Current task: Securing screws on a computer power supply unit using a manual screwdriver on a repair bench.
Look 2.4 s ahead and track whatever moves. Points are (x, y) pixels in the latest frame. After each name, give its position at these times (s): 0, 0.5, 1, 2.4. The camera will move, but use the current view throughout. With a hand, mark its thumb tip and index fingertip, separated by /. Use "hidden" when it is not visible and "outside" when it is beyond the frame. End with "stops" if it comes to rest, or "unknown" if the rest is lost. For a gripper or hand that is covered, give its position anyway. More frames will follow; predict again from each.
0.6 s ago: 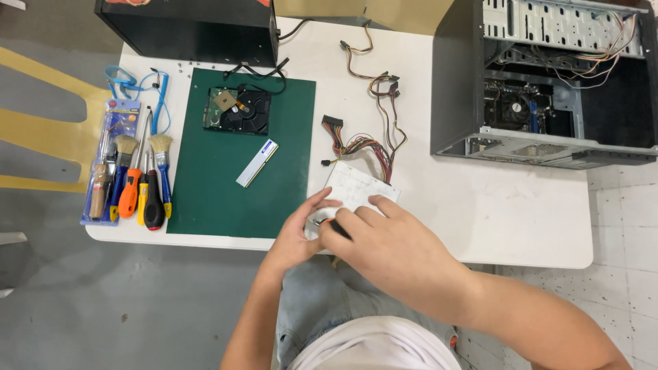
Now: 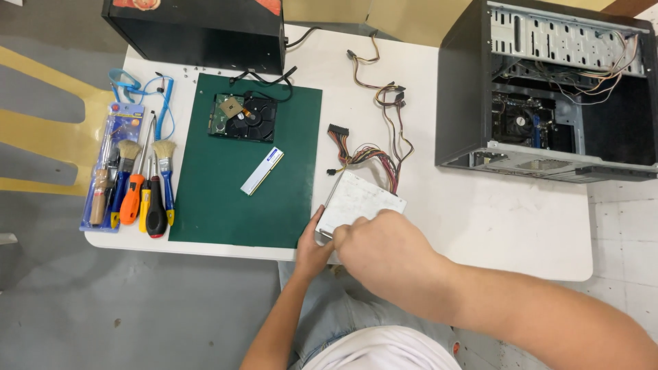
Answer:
screwdriver with black and orange handle: (330, 235) (330, 233) (344, 230) (328, 235)
right hand: (375, 253)/(363, 247) (373, 235)/(359, 233) (366, 227)/(354, 218) (365, 243)/(356, 241)

